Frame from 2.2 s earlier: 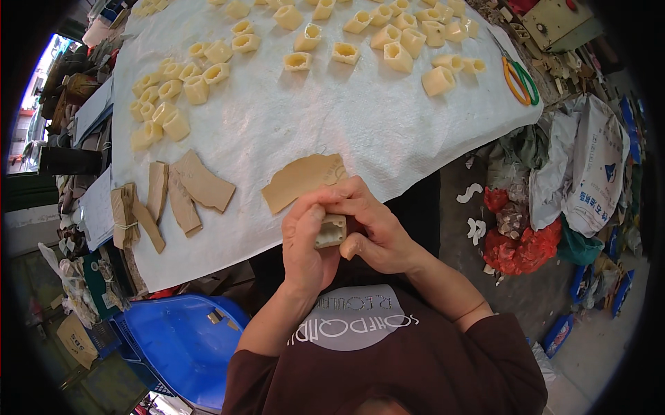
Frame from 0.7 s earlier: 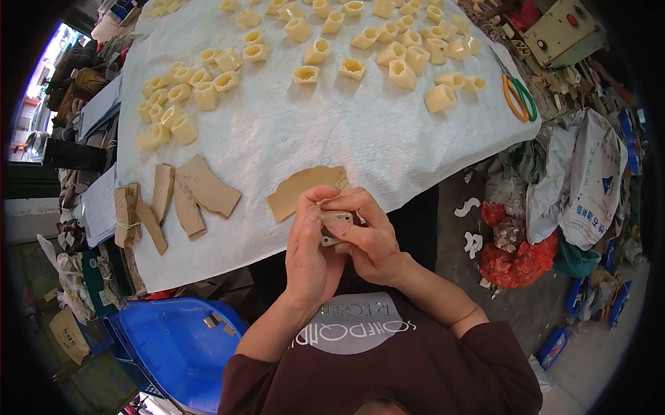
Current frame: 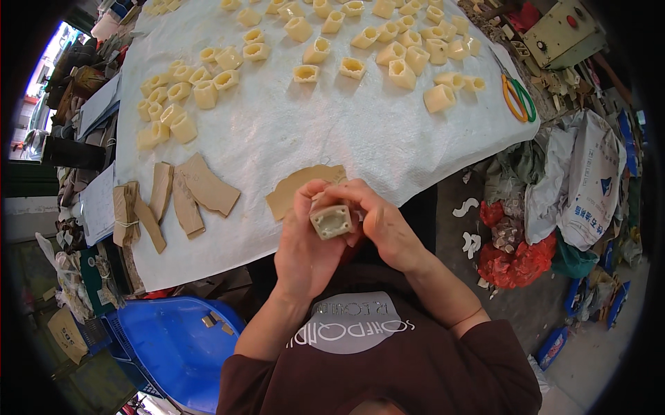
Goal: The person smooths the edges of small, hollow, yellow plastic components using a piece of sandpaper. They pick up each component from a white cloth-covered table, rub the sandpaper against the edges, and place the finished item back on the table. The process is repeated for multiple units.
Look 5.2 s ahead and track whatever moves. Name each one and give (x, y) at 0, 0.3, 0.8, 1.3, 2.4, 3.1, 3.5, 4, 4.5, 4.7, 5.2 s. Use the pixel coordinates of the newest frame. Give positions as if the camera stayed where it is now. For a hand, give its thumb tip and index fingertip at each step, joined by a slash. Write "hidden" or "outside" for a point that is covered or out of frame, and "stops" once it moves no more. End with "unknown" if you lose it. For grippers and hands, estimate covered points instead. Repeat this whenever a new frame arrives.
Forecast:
hollow plastic component covered in tan material: (332, 221) (323, 205) (339, 195) (340, 208) (330, 208) (357, 245) (354, 236) (352, 231) (355, 229) (350, 221) (340, 207)
left hand: (298, 206)/(324, 185) (323, 214)/(310, 174) (328, 209)/(334, 173) (331, 213)/(341, 189) (316, 205)/(332, 188) (345, 247)/(358, 216) (347, 228)/(361, 206) (348, 229)/(360, 208) (337, 212)/(355, 200) (330, 199)/(348, 198) (306, 197)/(341, 184)
right hand: (347, 231)/(332, 196) (341, 226)/(330, 193) (359, 205)/(346, 184) (356, 216)/(352, 199) (343, 221)/(341, 197) (354, 211)/(353, 227) (352, 208)/(341, 221) (360, 210)/(336, 210) (364, 215)/(332, 205) (365, 208)/(328, 201) (359, 203)/(326, 189)

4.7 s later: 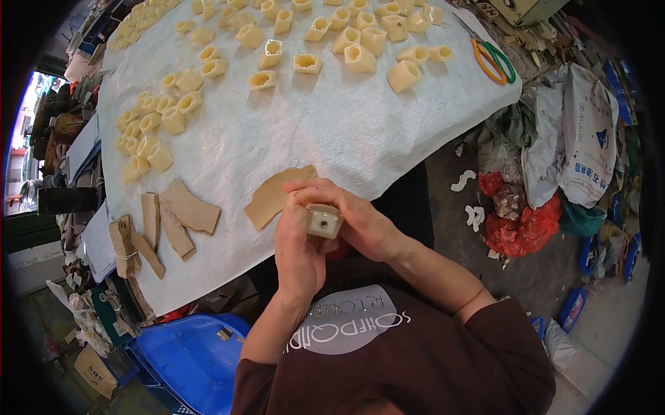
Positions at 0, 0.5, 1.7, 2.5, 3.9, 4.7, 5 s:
hollow plastic component covered in tan material: (323, 222) (311, 209) hidden hidden hidden hidden hidden
curved tan sheet piece: (275, 194) (275, 194) (259, 182) (345, 155) (314, 244) (316, 238) (322, 240)
hollow yellow plastic component: (263, 80) (263, 80) (263, 80) (250, 81) (284, 249) (292, 247) (298, 248)
left hand: (298, 203)/(318, 198) (275, 205)/(310, 185) (195, 317)/(185, 315) (248, 95)/(243, 75) (280, 256)/(291, 222) (293, 257)/(289, 220) (299, 255)/(299, 221)
right hand: (335, 206)/(298, 205) (328, 203)/(296, 192) (281, 190)/(277, 181) (348, 144)/(341, 137) (305, 249)/(315, 236) (313, 245)/(316, 230) (322, 245)/(319, 231)

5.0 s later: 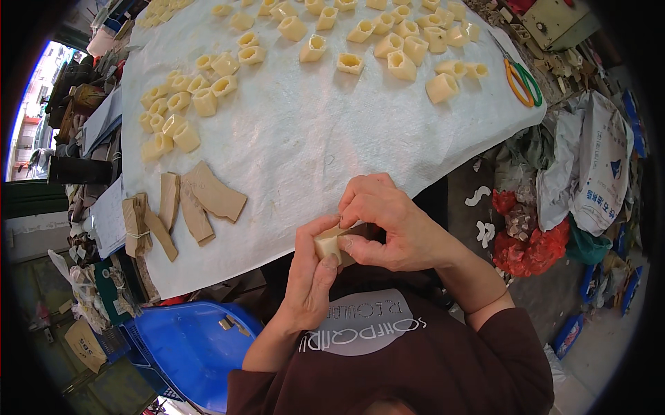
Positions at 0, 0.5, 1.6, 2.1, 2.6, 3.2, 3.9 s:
curved tan sheet piece: (355, 239) (356, 228) (388, 209) (382, 207) (389, 211) (368, 219) (363, 217)
hollow yellow plastic component: (328, 245) (326, 235) (330, 241) (333, 249) (332, 236) (334, 241) (333, 219)
left hand: (329, 252)/(329, 218) (320, 238)/(329, 208) (338, 259)/(325, 222) (344, 269)/(333, 231) (342, 263)/(320, 191) (348, 265)/(328, 225) (349, 238)/(316, 203)
right hand: (352, 244)/(352, 230) (354, 249)/(340, 214) (367, 241)/(363, 222) (356, 227)/(357, 225) (367, 230)/(348, 218) (360, 224)/(367, 219) (361, 223)/(368, 214)

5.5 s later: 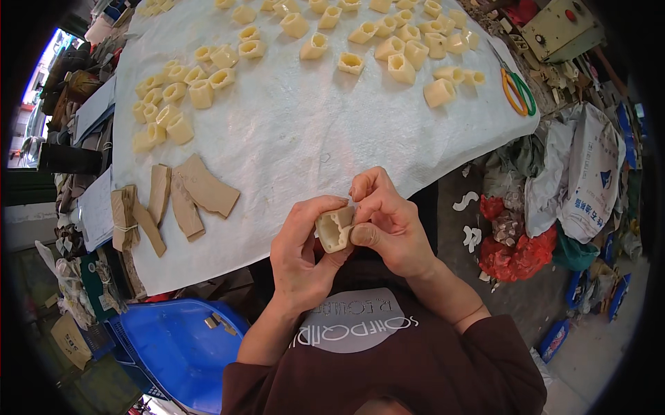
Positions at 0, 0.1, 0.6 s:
left hand: (354, 243)/(341, 201) (360, 246)/(338, 202) (360, 243)/(336, 217)

